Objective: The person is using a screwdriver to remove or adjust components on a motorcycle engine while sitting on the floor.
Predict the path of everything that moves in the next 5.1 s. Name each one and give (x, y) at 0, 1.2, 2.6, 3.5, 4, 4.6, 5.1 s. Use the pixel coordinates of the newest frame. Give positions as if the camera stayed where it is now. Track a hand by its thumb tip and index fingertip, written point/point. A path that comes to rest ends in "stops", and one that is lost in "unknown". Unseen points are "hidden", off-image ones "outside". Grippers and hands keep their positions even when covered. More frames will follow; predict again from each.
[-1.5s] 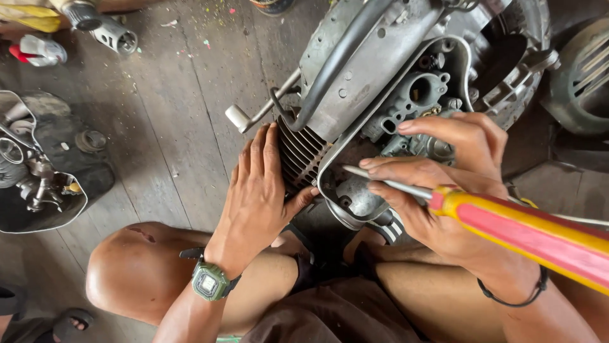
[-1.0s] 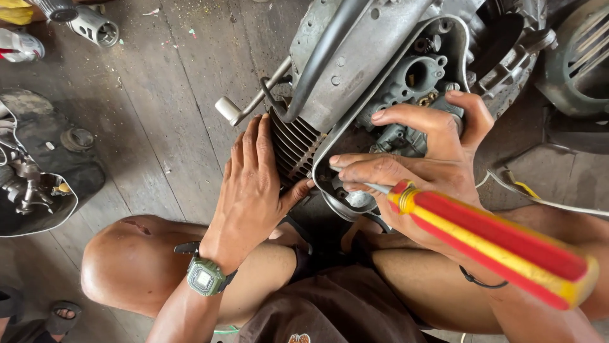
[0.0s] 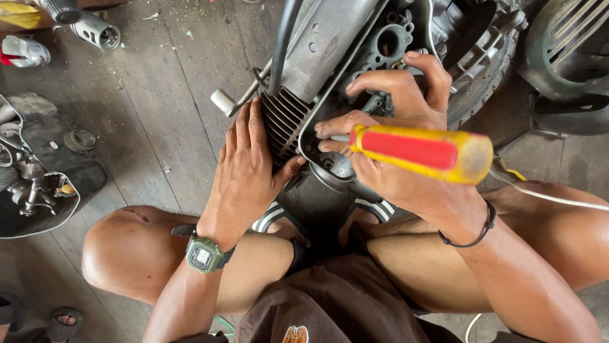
red and yellow screwdriver: (400, 150) (385, 152) (315, 171) (363, 174) (381, 179) (368, 172) (363, 158)
right hand: (334, 129)/(327, 130) (336, 124)/(339, 147) (317, 133)/(308, 133) (327, 155)/(323, 154) (327, 148)/(326, 160) (333, 153)/(329, 167) (336, 147)/(325, 157)

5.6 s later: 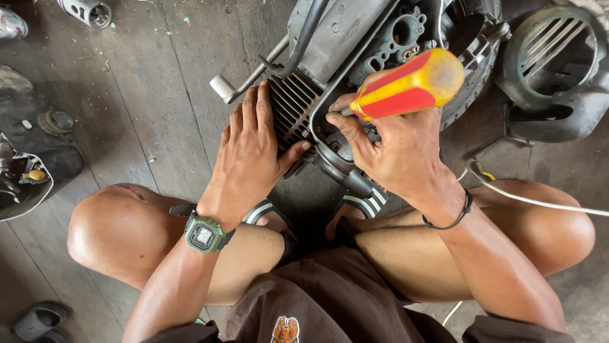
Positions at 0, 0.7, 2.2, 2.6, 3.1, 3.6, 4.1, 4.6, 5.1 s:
red and yellow screwdriver: (398, 92) (400, 120) (468, 126) (471, 116) (431, 114) (453, 131) (449, 161) (448, 169) (436, 137)
right hand: (334, 115)/(339, 108) (339, 113)/(336, 117) (354, 102)/(357, 96) (369, 106)/(374, 92) (335, 116)/(341, 106) (352, 122)/(360, 117) (345, 129)/(356, 131) (345, 135)/(358, 136) (351, 124)/(348, 113)

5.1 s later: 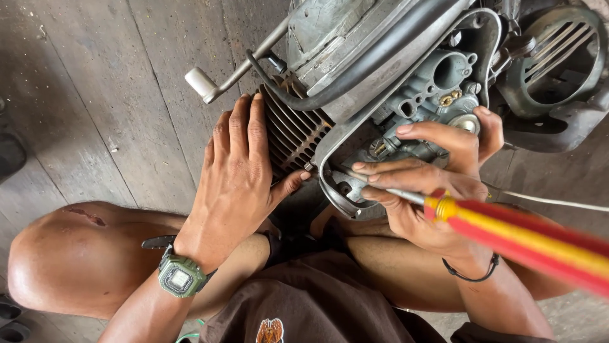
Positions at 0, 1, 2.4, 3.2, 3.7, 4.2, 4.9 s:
red and yellow screwdriver: (490, 227) (483, 239) (479, 241) (468, 241) (462, 271) (484, 257) (472, 266)
right hand: (365, 170)/(386, 191) (354, 179)/(364, 186) (357, 173)/(369, 186) (349, 168)/(363, 182) (357, 182)/(369, 192) (356, 184)/(379, 191) (357, 183)/(374, 195)

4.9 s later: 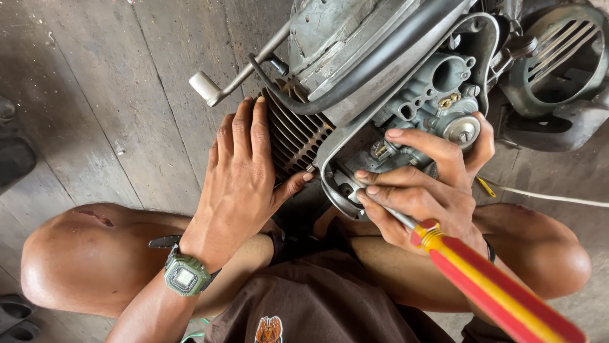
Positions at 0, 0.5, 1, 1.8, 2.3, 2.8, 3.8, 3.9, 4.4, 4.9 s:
red and yellow screwdriver: (468, 269) (473, 254) (493, 222) (509, 223) (521, 193) outside (408, 173) (395, 174) (391, 160) (404, 144)
left hand: (310, 172)/(257, 101) (309, 168)/(257, 99) (311, 169)/(259, 100) (311, 167)/(257, 97) (309, 165)/(250, 100) (298, 244)/(298, 192) (289, 157)/(240, 110) (292, 156)/(240, 110) (293, 149)/(242, 105) (296, 144)/(245, 101)
right hand: (355, 187)/(372, 199) (357, 171)/(378, 188) (365, 176)/(383, 180) (373, 168)/(392, 176) (372, 175)/(397, 185) (458, 201)/(440, 187) (384, 199)/(400, 151) (382, 212)/(388, 152) (394, 154)/(394, 148) (406, 143)/(397, 155)

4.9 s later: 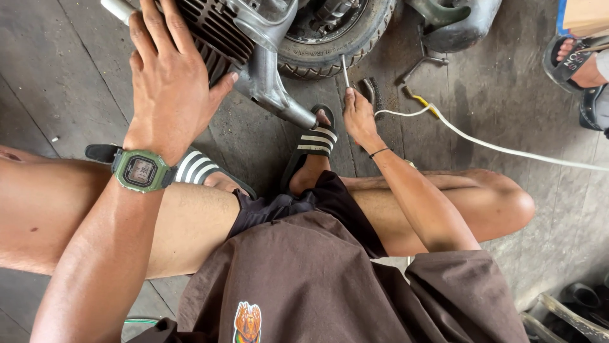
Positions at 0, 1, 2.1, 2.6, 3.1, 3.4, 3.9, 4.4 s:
red and yellow screwdriver: (349, 92) (359, 101) (406, 17) outside outside outside outside outside
left hand: (231, 68)/outside (236, 62)/outside (237, 61)/outside (237, 70)/outside (247, 74)/outside (246, 72)/outside (245, 74)/outside (252, 76)/outside
right hand: (350, 89)/(346, 107) (359, 96)/(355, 119) (390, 12)/(403, 20) outside outside outside outside outside

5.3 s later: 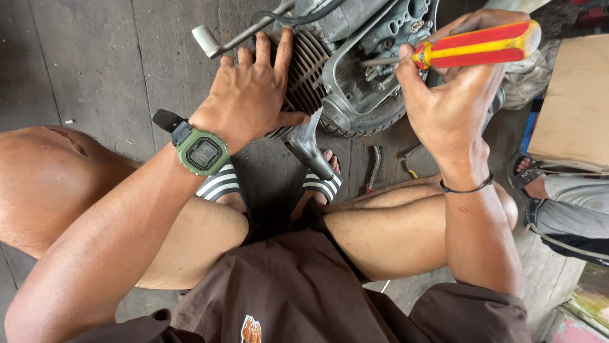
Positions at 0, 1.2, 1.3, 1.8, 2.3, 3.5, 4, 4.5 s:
red and yellow screwdriver: (452, 50) (430, 72) (445, 57) (434, 64) (441, 54) hidden hidden hidden
left hand: (304, 116)/(281, 26) (306, 113)/(282, 18) (306, 111)/(282, 18) (305, 109)/(285, 16) (302, 107)/(280, 14) (294, 102)/(282, 6) (292, 96)/(281, 2) (292, 95)/outside
right hand: (410, 46)/(447, 37) (382, 66)/(416, 62) (392, 48)/(421, 51) (390, 51)/(418, 56) (388, 43)/(417, 42) unknown

